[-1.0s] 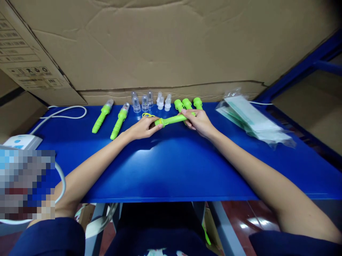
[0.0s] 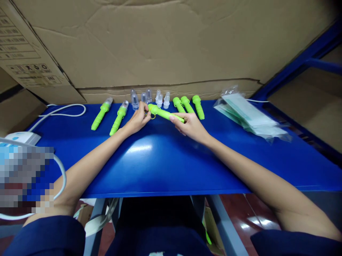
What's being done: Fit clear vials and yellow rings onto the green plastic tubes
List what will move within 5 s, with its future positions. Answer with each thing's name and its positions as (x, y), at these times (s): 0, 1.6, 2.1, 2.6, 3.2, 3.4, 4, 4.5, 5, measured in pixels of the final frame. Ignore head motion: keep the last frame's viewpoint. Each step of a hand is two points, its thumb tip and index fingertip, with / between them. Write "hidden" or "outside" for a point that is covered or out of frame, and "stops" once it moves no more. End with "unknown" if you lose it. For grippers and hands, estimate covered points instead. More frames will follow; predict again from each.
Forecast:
green plastic tube: (166, 114) (177, 108) (176, 110) (180, 112) (176, 109) stops
green plastic tube: (117, 122) (117, 122) (117, 122) (116, 129) (125, 130) (130, 132) (162, 114) (166, 114) (170, 113)
clear plastic vial: (125, 105) (125, 105) (125, 105) (125, 104) (123, 110) (123, 109) (136, 106) (141, 112) (144, 113)
yellow ring: (150, 108) (150, 108) (145, 113) stops
yellow ring: hidden hidden hidden hidden (124, 119) (127, 120) (148, 109) (156, 112) (156, 112)
left hand: (150, 113)/(148, 110) (150, 111)/(146, 112) (145, 113)/(147, 112) (127, 105)/(124, 101) (129, 111)/(124, 108) (129, 113)/(126, 109) (141, 101)/(135, 102) (148, 109)/(143, 118) (147, 106)/(143, 121)
right hand: (168, 117)/(172, 126) (187, 106)/(195, 112) (183, 108)/(184, 113) (179, 116)/(179, 111) (177, 117)/(176, 114) (176, 118)/(174, 115) (166, 120)/(165, 109) (180, 110)/(178, 113) (177, 113)/(177, 109)

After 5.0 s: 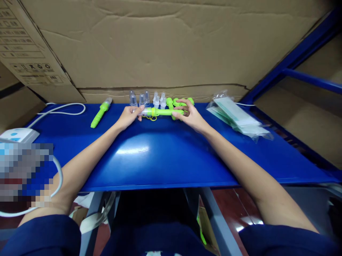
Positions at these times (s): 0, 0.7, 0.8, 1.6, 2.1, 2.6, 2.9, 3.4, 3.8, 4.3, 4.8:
green plastic tube: (166, 112) (185, 98) (184, 99) (188, 95) (181, 102) (175, 111) (173, 112) (168, 114) (165, 118) (166, 115) (165, 113)
clear plastic vial: (142, 112) (151, 106) (152, 104) (154, 90) (151, 101) stops
yellow ring: (153, 112) (174, 95) (173, 97) (174, 92) (167, 102) (163, 112) (161, 114) (156, 113) (154, 114) (154, 108) (151, 106)
left hand: (145, 106)/(140, 120) (152, 106)/(148, 105) (157, 107)/(151, 104) (158, 94)/(152, 89) (161, 110)/(157, 91) (165, 116)/(163, 117) (164, 116)/(162, 119) (154, 117)/(156, 115) (155, 118)/(156, 112) (153, 114)/(155, 109) (149, 110)/(150, 109)
right hand: (172, 113)/(173, 110) (193, 95)/(190, 97) (192, 96)/(190, 97) (196, 94)/(195, 95) (188, 99)/(188, 101) (182, 101)/(186, 109) (180, 101)/(185, 109) (173, 110)/(176, 115) (164, 121)/(164, 121) (165, 120)/(165, 117) (165, 119)/(165, 115)

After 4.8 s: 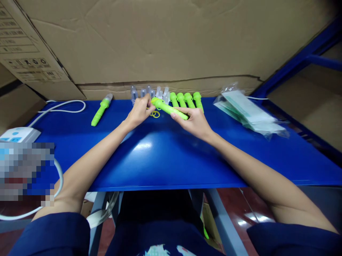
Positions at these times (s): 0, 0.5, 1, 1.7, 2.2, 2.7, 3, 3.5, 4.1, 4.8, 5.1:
green plastic tube: (169, 110) (179, 109) (216, 96) (204, 104) (209, 101) stops
green plastic tube: (99, 113) (99, 113) (99, 113) (112, 115) (120, 116) (169, 107) (175, 108) (172, 109) (196, 87) (193, 92) (191, 94)
clear plastic vial: (109, 97) (109, 97) (109, 97) (109, 97) (126, 90) (143, 91) (150, 110) (150, 110) (146, 104) (157, 91) (131, 78)
yellow ring: (153, 102) (156, 105) (152, 108) (153, 113) stops
yellow ring: hidden hidden hidden hidden (123, 101) (156, 100) (161, 108) (161, 109) (181, 86) (173, 95) (172, 95)
left hand: (151, 106)/(152, 105) (151, 105)/(152, 106) (150, 110)/(148, 112) (114, 101)/(107, 96) (131, 92)/(125, 89) (154, 92)/(147, 85) (158, 103)/(149, 112) (158, 100)/(151, 113) (151, 95)/(154, 107) (160, 95)/(159, 86) (136, 77)/(127, 70)
right hand: (169, 116)/(169, 112) (185, 113)/(181, 108) (217, 97)/(220, 100) (203, 105)/(207, 105) (200, 97)/(200, 97) (176, 104)/(170, 117) (178, 110)/(178, 108) (181, 102)/(183, 105) (208, 84)/(205, 81) (202, 90)/(203, 86) (199, 92)/(200, 88)

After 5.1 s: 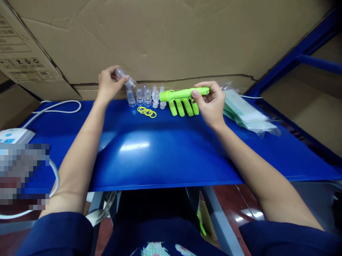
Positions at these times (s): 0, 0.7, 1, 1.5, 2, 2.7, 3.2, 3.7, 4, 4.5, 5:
green plastic tube: (184, 94) (176, 102) (171, 104) (170, 105) (165, 108) (168, 105) (169, 104) (176, 102) (189, 86) (210, 95) (208, 97)
clear plastic vial: (126, 78) (122, 94) stops
yellow ring: (167, 95) (161, 105) (157, 104) (158, 107) (152, 101) (155, 96) (151, 96) (159, 98) (147, 102) (143, 102) (141, 108)
left hand: (131, 77)/(121, 70) (124, 90)/(122, 83) (159, 109)/(156, 103) (158, 111)/(154, 113) (151, 105)/(154, 99) (152, 101)/(154, 102) (151, 100)/(149, 100) (155, 101)/(154, 102) (144, 103)/(142, 104) (147, 104)/(145, 99) (144, 110)/(144, 106)
right hand: (192, 92)/(194, 87) (182, 99)/(185, 96) (180, 101)/(181, 98) (181, 100)/(181, 101) (167, 115)/(176, 112) (168, 115)/(176, 110) (172, 111)/(181, 107) (182, 105)/(189, 103) (200, 89)/(205, 93) (211, 95)/(217, 92) (199, 107)/(203, 101)

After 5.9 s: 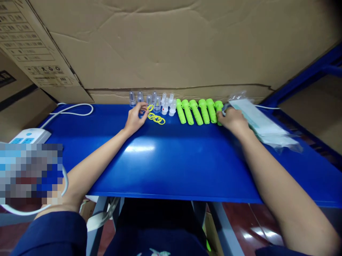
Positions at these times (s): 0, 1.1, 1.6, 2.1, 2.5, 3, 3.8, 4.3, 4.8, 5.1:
green plastic tube: (220, 112) (184, 110) (162, 117) (163, 122) (166, 126) stops
yellow ring: (150, 108) (152, 107) (153, 97) (159, 106) (165, 106) (164, 108) (166, 107) (166, 108) stops
left hand: (149, 111)/(148, 106) (154, 110)/(149, 101) (153, 97)/(152, 90) (157, 108)/(160, 99) (162, 112)/(165, 103) (164, 113)/(165, 104) (167, 116)/(165, 104) stops
right hand: (218, 113)/(224, 114) (185, 112)/(180, 112) (161, 118)/(163, 118) (159, 123)/(162, 118) (165, 114)/(162, 120) (162, 118)/(163, 105) (164, 119)/(165, 106) (165, 116)/(165, 105) (167, 115)/(166, 106) (169, 116)/(167, 108)

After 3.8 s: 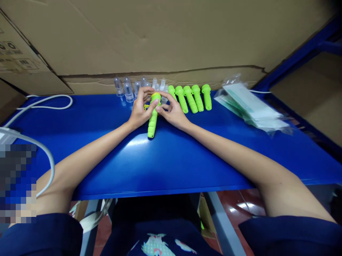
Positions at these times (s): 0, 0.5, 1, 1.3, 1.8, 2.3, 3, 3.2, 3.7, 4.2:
left hand: (158, 104)/(154, 90) (158, 103)/(154, 91) (160, 104)/(155, 90) (160, 104)/(155, 90) (158, 100)/(159, 89) (162, 100)/(161, 90) (155, 95)/(155, 91) stops
right hand: (154, 107)/(155, 93) (156, 104)/(154, 92) (158, 102)/(156, 93) (159, 104)/(158, 95) (161, 104)/(161, 94) (160, 104)/(160, 94) (155, 101)/(156, 93) stops

